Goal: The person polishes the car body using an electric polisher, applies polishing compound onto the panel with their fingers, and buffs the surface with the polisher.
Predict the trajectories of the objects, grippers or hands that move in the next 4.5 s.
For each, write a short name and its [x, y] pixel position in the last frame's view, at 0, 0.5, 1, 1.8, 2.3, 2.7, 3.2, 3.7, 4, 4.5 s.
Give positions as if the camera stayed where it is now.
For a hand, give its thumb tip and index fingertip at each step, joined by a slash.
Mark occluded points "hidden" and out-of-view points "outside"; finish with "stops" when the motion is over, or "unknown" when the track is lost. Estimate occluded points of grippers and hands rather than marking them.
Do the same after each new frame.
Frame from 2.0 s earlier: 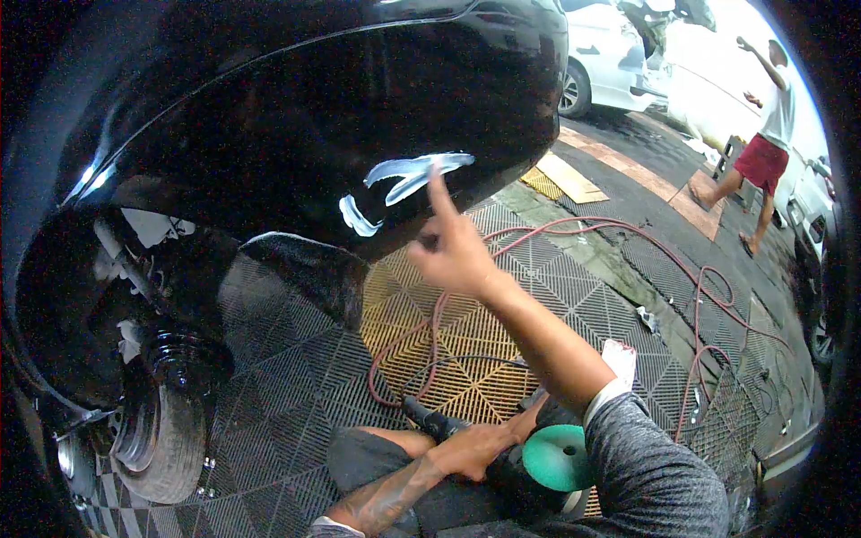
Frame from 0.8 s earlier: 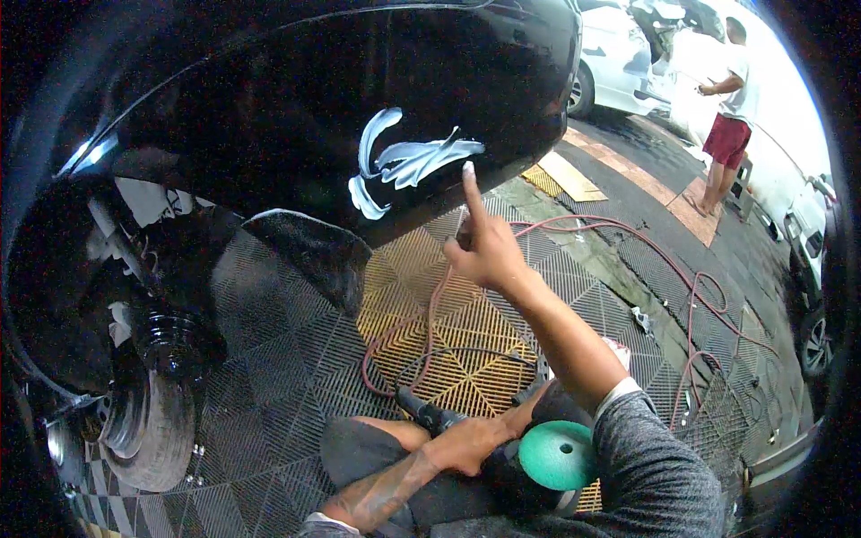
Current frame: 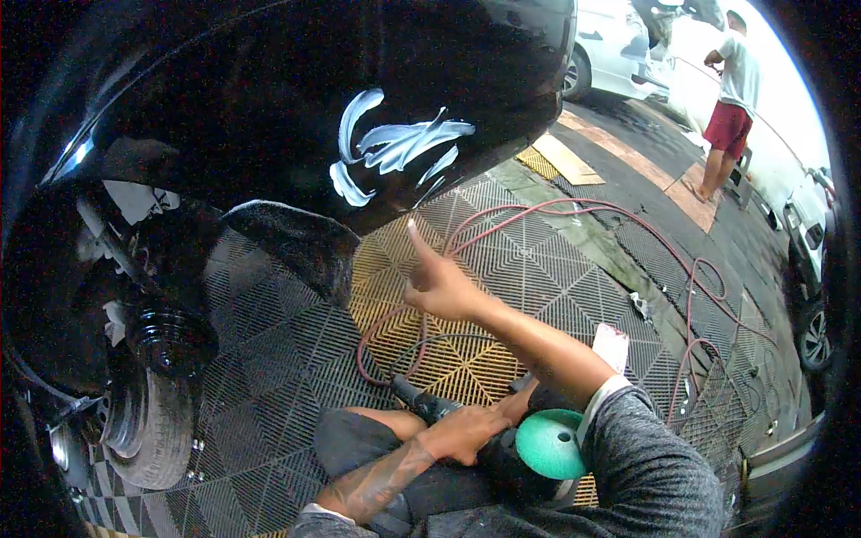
electric polisher with green pad: [511, 455] [508, 458] [511, 459] [519, 455] [523, 473] [574, 402] [528, 245] [453, 202] [513, 196] [394, 253]
left hand: [474, 453]/[512, 423] [477, 451]/[518, 418] [474, 450]/[511, 423] [483, 452]/[516, 425] [494, 469]/[523, 432] [543, 445]/[553, 369] [547, 343]/[525, 259] [492, 276]/[479, 221] [536, 260]/[523, 227] [457, 310]/[443, 258]
right hand: [410, 287]/[422, 214] [421, 240]/[399, 223] [530, 289]/[504, 267] [601, 461]/[597, 441] [594, 478]/[602, 454] [625, 355]/[610, 280] [495, 361]/[500, 312] [449, 313]/[456, 299] [472, 317]/[479, 304] [448, 339]/[448, 324]

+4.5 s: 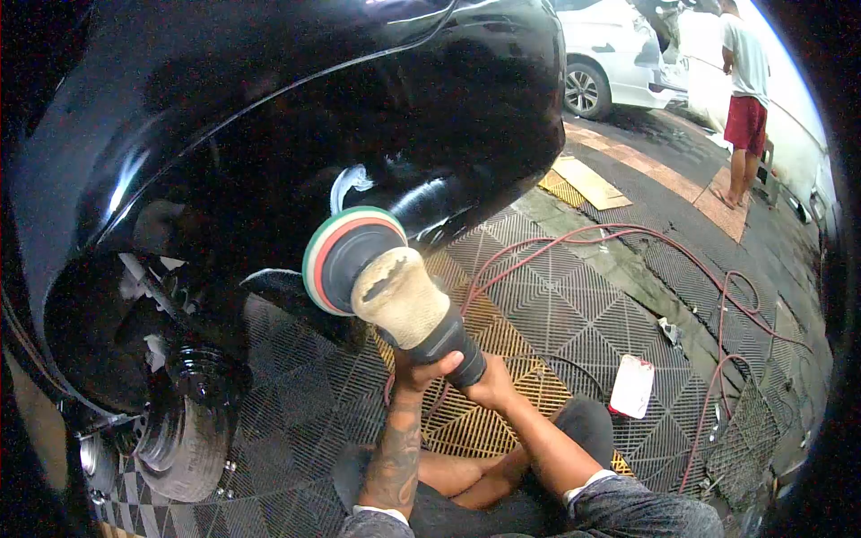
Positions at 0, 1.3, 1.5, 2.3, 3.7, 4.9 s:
electric polisher with green pad: [404, 303] [508, 192] [533, 183] [462, 188] [500, 271] [435, 273]
left hand: [456, 357]/[444, 308] [526, 268]/[499, 235] [559, 189]/[543, 137] [480, 79]/[482, 58] [543, 222]/[542, 204] [414, 271]/[407, 243]
right hand: [459, 380]/[460, 365] [485, 312]/[488, 303] [485, 298]/[492, 288] [483, 303]/[487, 290] [494, 355]/[491, 334] [477, 337]/[483, 329]

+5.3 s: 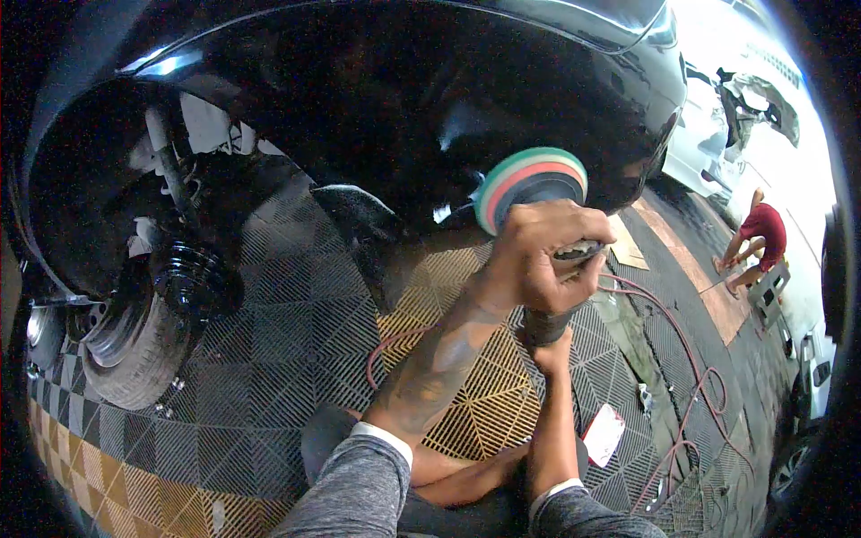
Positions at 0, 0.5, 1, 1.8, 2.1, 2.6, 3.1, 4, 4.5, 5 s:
electric polisher with green pad: [545, 262] [521, 259] [514, 253] [532, 258] [521, 260] [525, 247] [524, 248] [558, 242] [478, 224] [592, 238]
left hand: [598, 257]/[607, 235] [551, 274]/[565, 249] [520, 285]/[535, 258] [540, 289]/[546, 269] [518, 289]/[527, 266] [525, 282]/[534, 256] [536, 277]/[548, 250] [618, 236]/[628, 213] [555, 159]/[577, 128] [671, 221]/[677, 189]
right hand: [520, 331]/[529, 326] [516, 328]/[524, 325] [516, 320]/[529, 311] [530, 334]/[536, 326] [528, 329]/[535, 320] [519, 331]/[528, 323] [509, 327]/[524, 312] [514, 325]/[527, 301] [463, 334]/[471, 319] [500, 328]/[514, 308]

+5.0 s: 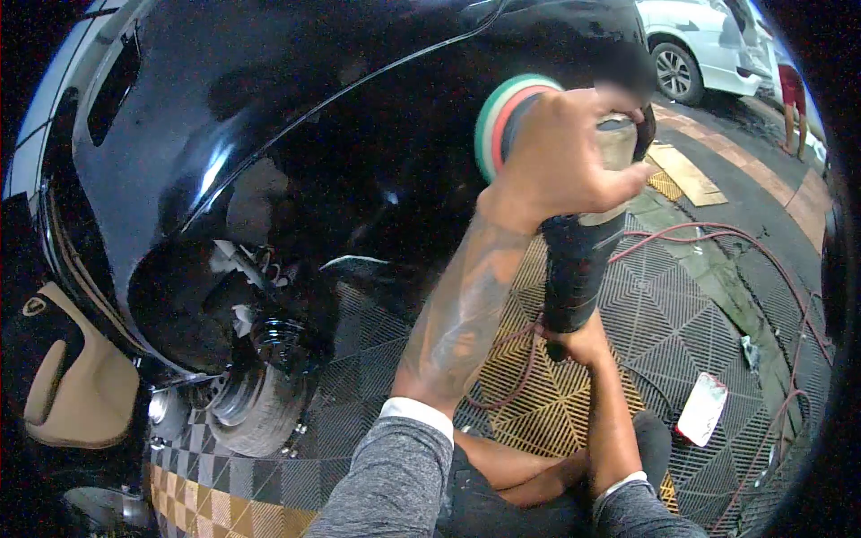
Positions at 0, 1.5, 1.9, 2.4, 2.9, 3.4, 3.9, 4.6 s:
electric polisher with green pad: [581, 215] [587, 177] [448, 244] [512, 254] [624, 230] [524, 281] [582, 243] [363, 236]
left hand: [632, 165]/[627, 123] [651, 91]/[639, 69] [449, 147]/[449, 102] [521, 179]/[522, 137] [658, 163]/[652, 147] [507, 231]/[510, 191] [620, 177]/[615, 154] [186, 147]/[224, 92]
right hand: [538, 327]/[553, 302] [536, 308]/[554, 276] [484, 346]/[491, 303] [538, 344]/[542, 310] [611, 340]/[612, 306] [577, 351]/[574, 323] [574, 349]/[576, 305] [467, 348]/[483, 266]

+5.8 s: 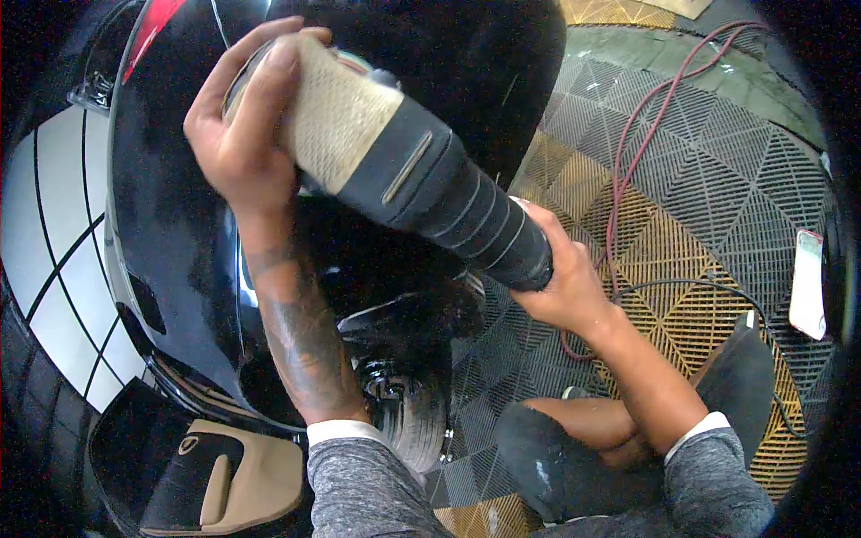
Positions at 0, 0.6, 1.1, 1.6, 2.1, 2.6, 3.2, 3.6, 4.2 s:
electric polisher with green pad: [383, 155] [336, 338] [481, 186] [372, 312] [388, 310] [574, 138] [474, 287] [590, 135] [496, 283]
left hand: [281, 50]/[294, 24] [238, 339]/[227, 294] [367, 140]/[354, 112] [282, 314]/[270, 277] [285, 317]/[275, 277] [485, 50]/[477, 37] [372, 289]/[359, 261] [481, 77]/[470, 59] [393, 298]/[377, 269]
right hand: [510, 277]/[517, 197] [478, 351]/[448, 293] [584, 267]/[571, 221] [511, 327]/[494, 295] [554, 316]/[550, 289] [653, 249]/[662, 238] [614, 310]/[615, 289] [694, 244]/[700, 226] [641, 290]/[635, 266]

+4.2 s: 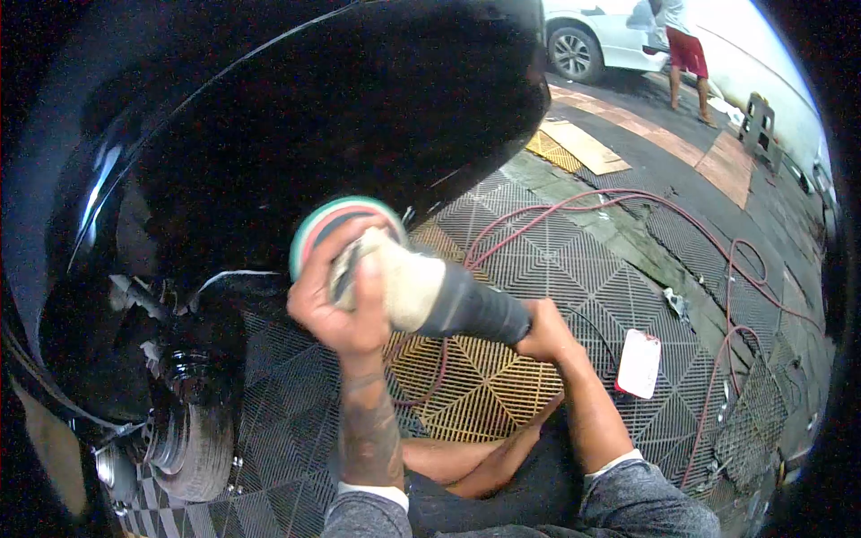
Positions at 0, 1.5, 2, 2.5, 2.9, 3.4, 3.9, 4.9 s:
electric polisher with green pad: [417, 289] [429, 289] [496, 233] [409, 307] [490, 243] [410, 312] [469, 269] [414, 319]
left hand: [371, 254]/[366, 217] [448, 250]/[447, 224] [553, 215]/[548, 203] [459, 279]/[457, 259] [542, 226]/[537, 214] [457, 280]/[452, 267] [518, 240]/[510, 231] [454, 272]/[444, 262]
right hand: [512, 335]/[508, 317] [436, 365]/[468, 280] [470, 290]/[492, 254] [407, 358]/[429, 302] [460, 298]/[475, 271] [405, 369]/[416, 320] [446, 326]/[457, 291] [415, 367]/[415, 323]

